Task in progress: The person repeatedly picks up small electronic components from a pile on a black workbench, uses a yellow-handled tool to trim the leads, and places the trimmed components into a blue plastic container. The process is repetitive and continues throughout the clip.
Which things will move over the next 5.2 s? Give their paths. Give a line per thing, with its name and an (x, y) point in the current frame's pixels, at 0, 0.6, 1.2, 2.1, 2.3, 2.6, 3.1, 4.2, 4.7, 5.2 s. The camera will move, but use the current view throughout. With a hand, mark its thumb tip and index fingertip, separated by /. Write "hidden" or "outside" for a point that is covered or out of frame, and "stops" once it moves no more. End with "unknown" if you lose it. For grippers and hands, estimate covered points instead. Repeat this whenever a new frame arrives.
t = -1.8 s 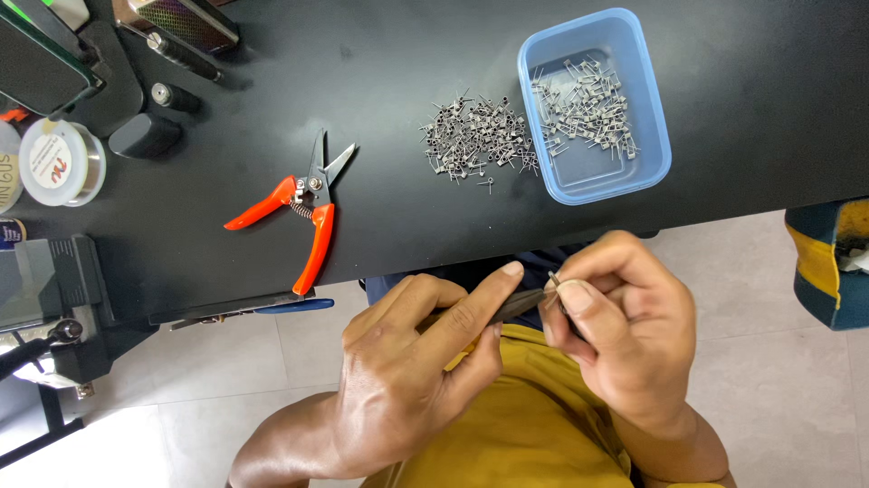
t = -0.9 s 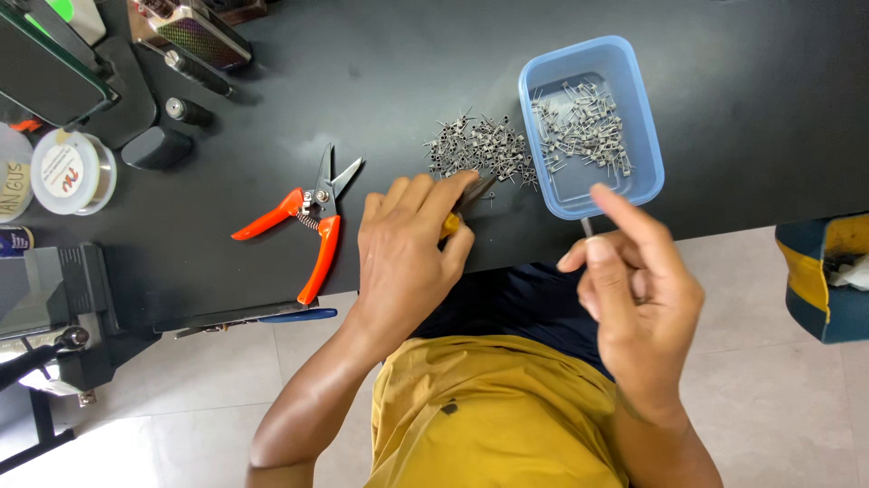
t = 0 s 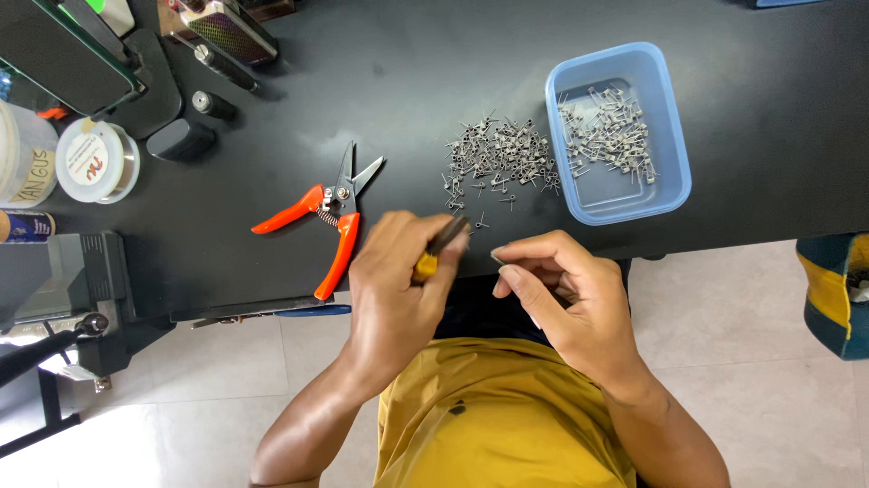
yellow-handled pliers: (432, 256) (459, 287) (493, 334) (494, 330) (509, 332) (512, 334) (503, 327) (376, 337) hidden hidden
orange-handled shears: (337, 205) (337, 205) (337, 205) (337, 205) (337, 205) (337, 205) (337, 205) (389, 297) (571, 329) (583, 318)
black-handled thin metal rod: (517, 277) (562, 290) (580, 305) (582, 311) (579, 318) (589, 332) (595, 317) (618, 319) (624, 302) (619, 308)
small wire coil with leads: (493, 247) (530, 265) (560, 286) (577, 292) (573, 302) (579, 309) (578, 299) (633, 300) (656, 281) hidden
left hand: (460, 237)/(462, 229) (487, 286)/(488, 251) (503, 326)/(521, 279) (494, 319)/(524, 288) (506, 320)/(539, 287) (508, 320)/(544, 295) (488, 313)/(533, 285) (346, 328)/(425, 279) (586, 379)/(564, 295) (603, 364)/(580, 284)
right hand: (508, 273)/(497, 259) (544, 271)/(540, 258) (569, 299)/(583, 285) (596, 309)/(587, 295) (592, 317)/(579, 303) (596, 315)/(585, 312) (590, 303)/(597, 297) (652, 316)/(640, 306) (650, 292)/(660, 292) (650, 281)/(649, 286)

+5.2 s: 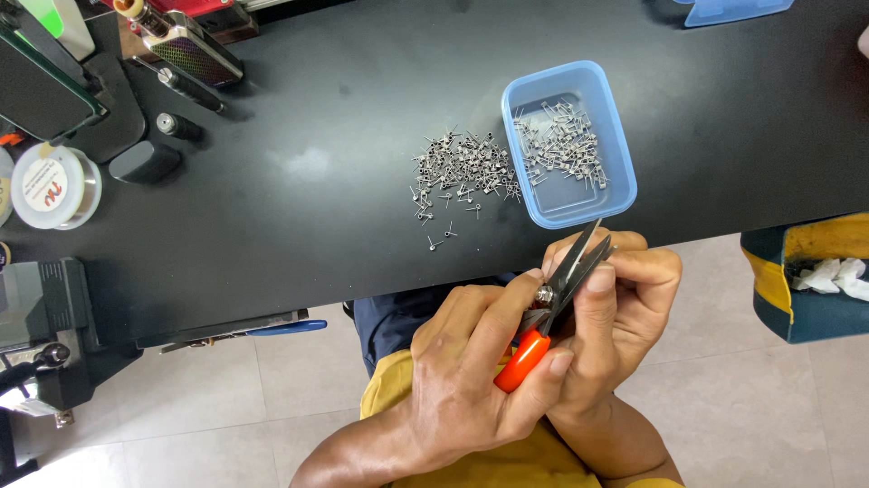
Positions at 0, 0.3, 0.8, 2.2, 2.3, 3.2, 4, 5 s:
yellow-handled pliers: hidden hidden (331, 281) (434, 298) (443, 305) (454, 335) (468, 332) (450, 335)
orange-handled shears: (540, 309) (540, 310) (347, 237) (322, 224) stops
black-handled thin metal rod: (573, 298) (572, 301) (591, 266) (524, 277) (525, 282) (541, 325) (537, 313) (558, 306)
small wire coil with leads: (432, 247) (432, 247) (432, 247) (491, 255) (493, 261) (517, 302) (524, 297) (549, 288)
left hand: (562, 351)/(538, 279) (559, 351)/(537, 282) (383, 261)/(339, 215) (451, 298)/(458, 250) (452, 304)/(468, 255) (467, 325)/(485, 288) (469, 322)/(493, 286) (454, 321)/(481, 285)
right hand: (598, 271)/(599, 276) (598, 271)/(600, 277) (587, 242)/(601, 201) (512, 264)/(510, 254) (508, 271)/(513, 261) (536, 303)/(527, 306) (536, 306)/(534, 301) (564, 295)/(562, 300)

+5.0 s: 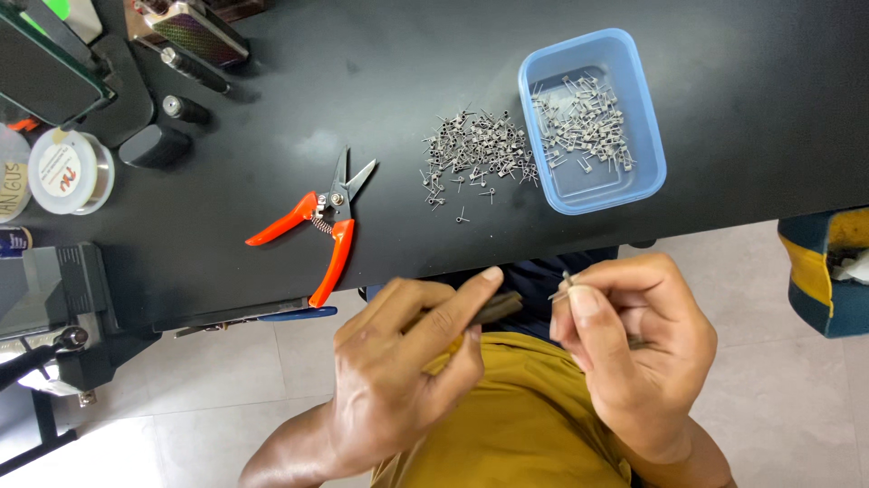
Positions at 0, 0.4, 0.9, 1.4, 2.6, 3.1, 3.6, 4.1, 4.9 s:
yellow-handled pliers: (459, 329) (452, 237) (453, 285) (470, 310) (481, 330) (475, 334) (476, 338) (421, 224) (424, 248)
black-handled thin metal rod: (576, 301) (565, 262) (528, 287) (550, 287) (552, 312) (564, 321) (574, 317) (594, 243) (506, 269)
small wire coil with leads: (460, 218) (476, 231) (497, 248) (521, 268) (541, 293) (552, 299) (553, 301) hidden hidden
left hand: (465, 314)/(492, 278) (455, 229)/(454, 222) (491, 279)/(492, 277) (479, 306)/(491, 258) (483, 315)/(509, 280) (474, 322)/(506, 291) (462, 322)/(502, 291) (419, 227)/(430, 188) (426, 235)/(435, 226)
right hand: (582, 290)/(580, 294) (561, 259)/(553, 212) (511, 290)/(500, 259) (542, 278)/(538, 268) (560, 305)/(550, 296) (564, 291)/(551, 312) (567, 305)/(567, 305) (595, 237)/(605, 179) (501, 263)/(477, 241)

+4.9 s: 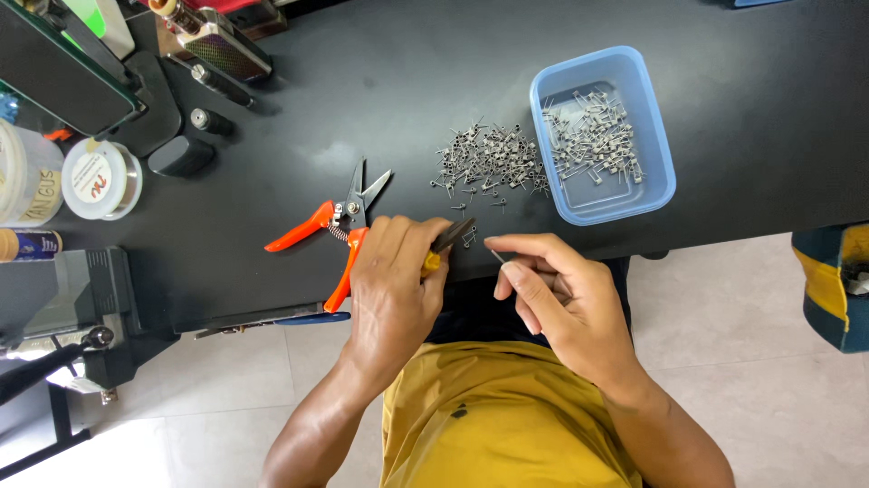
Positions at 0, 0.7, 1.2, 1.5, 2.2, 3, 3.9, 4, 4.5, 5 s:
yellow-handled pliers: (436, 253) (443, 284) (481, 309) (486, 327) (477, 329) (490, 339) (453, 302) (435, 286) (436, 287) (452, 322)
black-handled thin metal rod: (516, 275) (532, 297) (568, 289) (570, 301) (564, 312) (572, 325) (605, 272) (611, 256) (518, 290) (538, 305)
small wire coil with leads: hidden (500, 284) (537, 270) (541, 279) (545, 288) (560, 302) (597, 249) hidden hidden hidden
small wire coil with leads: hidden hidden (466, 243) (466, 243) (466, 243) (466, 243) (466, 243) (466, 243) (479, 263) (506, 272)
left hand: (437, 241)/(447, 233) (490, 284)/(500, 280) (491, 303)/(509, 258) (491, 321)/(510, 274) (490, 321)/(507, 279) (494, 329)/(524, 298) (459, 291)/(471, 255) (445, 271)/(453, 245) (473, 271)/(469, 264) (496, 301)/(497, 289)
right hand: (511, 269)/(488, 247) (508, 296)/(515, 267) (544, 274)/(552, 265) (550, 293)/(561, 282) (557, 300)/(549, 292) (573, 296)/(558, 310) (607, 260)/(608, 243) (616, 246)/(621, 189) (520, 280)/(484, 263) (534, 297)/(521, 285)

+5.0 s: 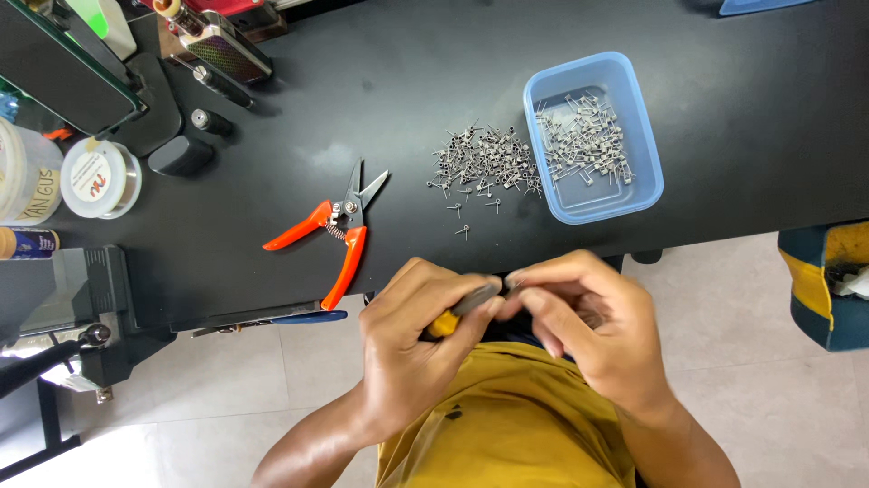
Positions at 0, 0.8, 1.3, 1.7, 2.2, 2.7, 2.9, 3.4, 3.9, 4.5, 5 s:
yellow-handled pliers: (449, 317) (483, 333) (469, 324) (478, 313) (487, 319) (483, 322) (479, 322) (479, 328) (461, 245) (466, 328) (469, 299)
black-handled thin metal rod: (532, 302) (571, 305) (554, 313) (554, 293) (552, 302) (562, 315) (571, 301) (568, 316) (528, 274) (533, 295) (555, 283)
small wire coil with leads: (501, 270) (546, 286) (533, 281) (545, 272) (539, 283) (548, 290) (546, 280) (548, 298) hidden hidden hidden
small wire coil with leads: (466, 229) (466, 229) (466, 229) (466, 229) (466, 229) (466, 229) (466, 229) (466, 229) (485, 248) (509, 272) (525, 262)
left hand: (491, 297)/(493, 285) (491, 328)/(505, 279) (481, 313)/(494, 271) (484, 310)/(504, 268) (492, 308)/(515, 270) (483, 311)/(510, 276) (481, 310)/(504, 270) (479, 314)/(512, 283) (467, 239)/(463, 233) (482, 296)/(496, 278) (478, 296)/(495, 248)
right hand: (529, 294)/(516, 283) (560, 299)/(572, 289) (552, 291)/(541, 295) (563, 291)/(554, 278) (555, 292)/(552, 290) (561, 285)/(557, 304) (558, 290)/(567, 284) (564, 308)/(560, 305) (523, 274)/(511, 247) (525, 277)/(509, 263) (530, 269)/(539, 257)

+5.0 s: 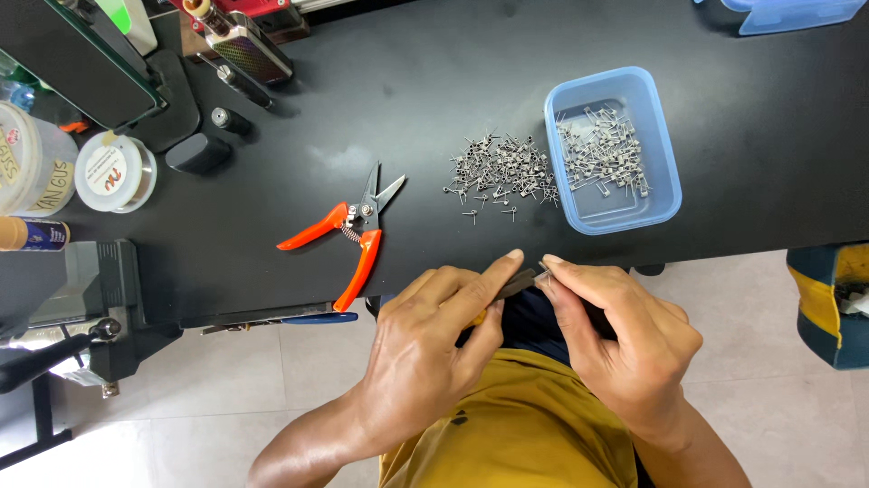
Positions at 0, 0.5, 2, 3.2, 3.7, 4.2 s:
yellow-handled pliers: (486, 305) (507, 339) (507, 340) (466, 224) (470, 275) (503, 314)
black-handled thin metal rod: (573, 293) (590, 311) (587, 332) (562, 268) (560, 291) (587, 296)
small wire coil with leads: (546, 271) (569, 291) (580, 309) hidden hidden hidden
small wire coil with leads: (472, 213) (472, 213) (472, 213) hidden (529, 274) (561, 275)
left hand: (494, 302)/(515, 255) (510, 331)/(533, 285) (502, 329)/(539, 296) (477, 218)/(466, 216) (506, 276)/(503, 252) (511, 311)/(529, 259)
right hand: (548, 278)/(558, 267) (579, 305)/(589, 291) (590, 302)/(572, 319) (559, 264)/(550, 223) (543, 276)/(538, 262) (572, 286)/(577, 276)

